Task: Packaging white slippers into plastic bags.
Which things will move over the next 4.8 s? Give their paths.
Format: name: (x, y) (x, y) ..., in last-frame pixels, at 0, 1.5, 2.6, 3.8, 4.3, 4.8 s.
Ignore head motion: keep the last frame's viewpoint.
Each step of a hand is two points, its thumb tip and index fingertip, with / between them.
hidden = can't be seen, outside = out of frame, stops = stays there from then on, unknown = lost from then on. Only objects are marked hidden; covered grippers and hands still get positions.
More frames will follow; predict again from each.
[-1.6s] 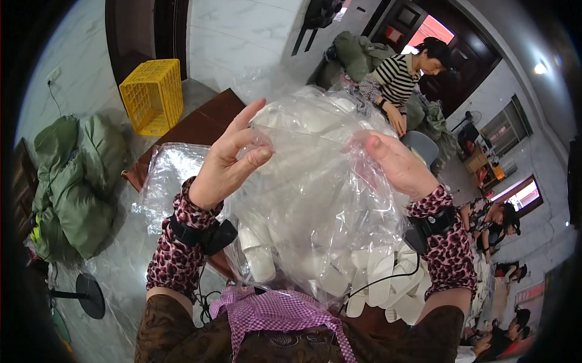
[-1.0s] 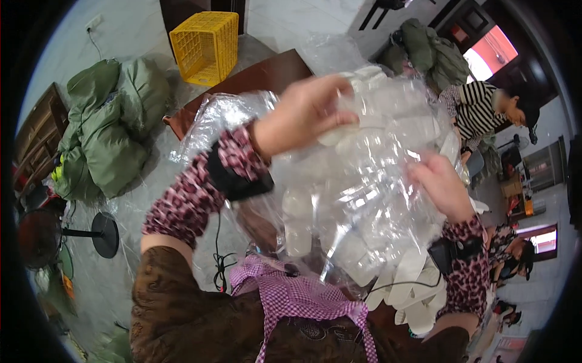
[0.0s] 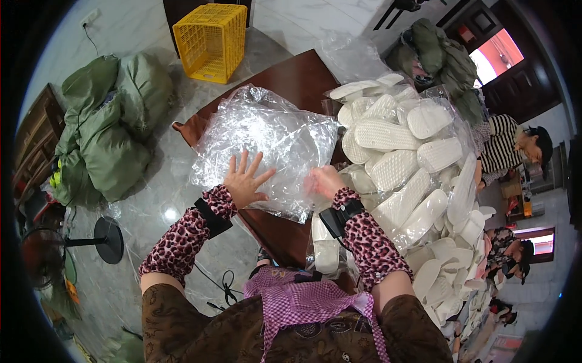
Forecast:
clear plastic bag: (268, 159) (331, 199) stops
clear plastic bag: hidden (390, 269) (387, 279) (435, 284) (441, 287) (434, 308)
clear plastic bag: (414, 207) (414, 207) (414, 207) (415, 225) (422, 218) (435, 228)
white slipper: (403, 200) (403, 200) (403, 200) (401, 220) (420, 215) (442, 232)
white slipper: (424, 218) (424, 218) (424, 218) (430, 230) (425, 223) (442, 231)
white slipper: hidden hidden (347, 247) (405, 283) (406, 279) hidden
white slipper: hidden hidden (371, 278) (431, 303) (431, 303) hidden
left hand: (266, 197)/(273, 168) (246, 195)/(254, 170) (347, 258)/(336, 256) (381, 266)/(379, 251) (406, 248)/(403, 240) (446, 227)/(444, 228)
right hand: (312, 171)/(310, 171) (342, 243)/(338, 234) (361, 285)/(367, 271) (468, 276)/(465, 271) (487, 290)/(487, 284) (466, 298)/(469, 293)

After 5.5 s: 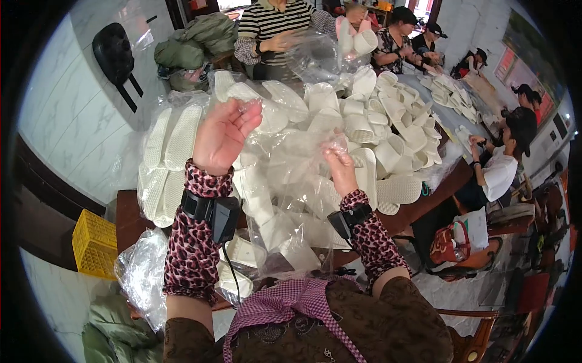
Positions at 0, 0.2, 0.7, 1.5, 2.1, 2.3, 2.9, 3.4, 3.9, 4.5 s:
clear plastic bag: (296, 209) (308, 196) (310, 148) (315, 158) (293, 166) (297, 198) (336, 206) (334, 197) (322, 226) (302, 194)
clear plastic bag: (268, 159) (261, 157) (263, 112) hidden hidden hidden hidden hidden hidden hidden
clear plastic bag: (238, 268) (238, 268) (238, 268) (238, 268) (238, 268) (239, 266) (241, 260) (238, 259) (211, 245) (269, 151)
white slipper: (233, 280) (233, 280) (233, 280) (233, 280) (233, 280) (232, 277) (230, 270) (232, 269) (211, 250) hidden
white slipper: (247, 251) (247, 251) (247, 251) (247, 251) (247, 251) (246, 250) (243, 247) (242, 246) (211, 223) hidden
left hand: (229, 101)/(238, 103) (223, 107)/(232, 108) (201, 118)/(222, 122) (205, 106)/(213, 84) (211, 140)/(220, 132) (253, 201)/(259, 185) (212, 266)/(213, 272) (217, 262)/(211, 252) (194, 247)/(190, 236) (256, 165)/(266, 148)
right hand: (327, 152)/(323, 146) (329, 139)/(324, 133) (342, 111)/(337, 108) (384, 121)/(400, 80) (355, 111)/(369, 76) (305, 166)/(303, 140) (391, 155)/(383, 141) (378, 149)/(374, 140) (371, 170)/(367, 162) (312, 139)/(308, 133)

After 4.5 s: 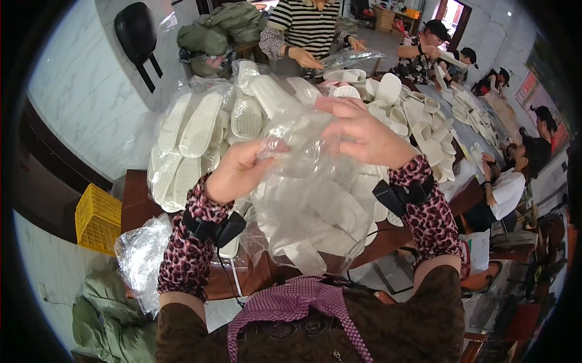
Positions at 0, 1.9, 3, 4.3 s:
clear plastic bag: (318, 200) (335, 199) (364, 108) (309, 160)
white slipper: hidden (226, 145) (243, 188) (243, 188)
left hand: (272, 163)/(285, 147) (173, 154)/(174, 150) (228, 191)/(223, 186) (258, 114)/(261, 108)
right hand: (335, 143)/(331, 136) (389, 134)/(373, 127) (400, 39)/(396, 26) (323, 131)/(308, 127)

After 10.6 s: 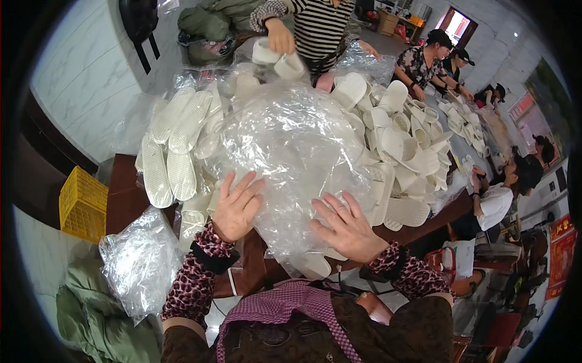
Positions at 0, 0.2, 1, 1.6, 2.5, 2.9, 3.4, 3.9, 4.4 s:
clear plastic bag: (291, 168) (289, 166) (182, 206) (73, 232) (136, 255) (140, 257) (128, 266) (143, 254) (148, 255)
left hand: (252, 208)/(258, 198) (258, 211)/(262, 204) (146, 201)/(135, 194) (129, 299)/(118, 305) (152, 285)/(143, 275) (159, 261)/(142, 252) unknown
right hand: (329, 233)/(320, 223) (339, 221)/(327, 209) (298, 119)/(278, 75) (79, 183)/(83, 174) (172, 234)/(174, 235) (178, 237)/(180, 239) (151, 253)/(140, 239) (167, 257)/(160, 237) (189, 222)/(187, 216)

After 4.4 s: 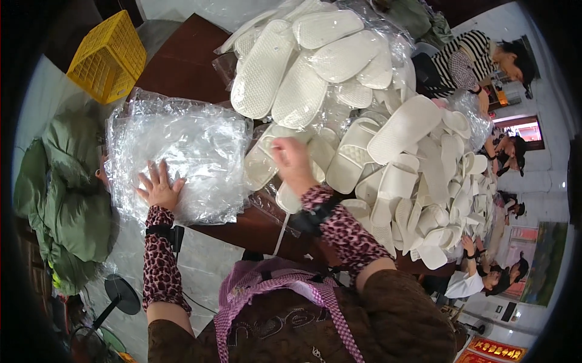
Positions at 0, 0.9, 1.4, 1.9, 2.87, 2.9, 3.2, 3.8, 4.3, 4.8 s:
clear plastic bag: (284, 171) (309, 175) (416, 197) (413, 206) (408, 199) (408, 200) (428, 199) (484, 225) (447, 288) (446, 272)
white slipper: (266, 156) (297, 157) (403, 184) (407, 192) (403, 203) (404, 202) (411, 210) (387, 211) (441, 224) (456, 192)
white slipper: (307, 172) (322, 187) (428, 220) (416, 233) hidden hidden hidden hidden hidden hidden
right hand: (273, 153)/(274, 145) (356, 149)/(357, 147) (470, 174)/(472, 172) (462, 196)/(462, 196) (449, 190)/(444, 187) (447, 193)/(442, 190) (480, 173)/(475, 174) (529, 248)/(531, 242) (478, 283)/(479, 277) (472, 267)/(473, 262)

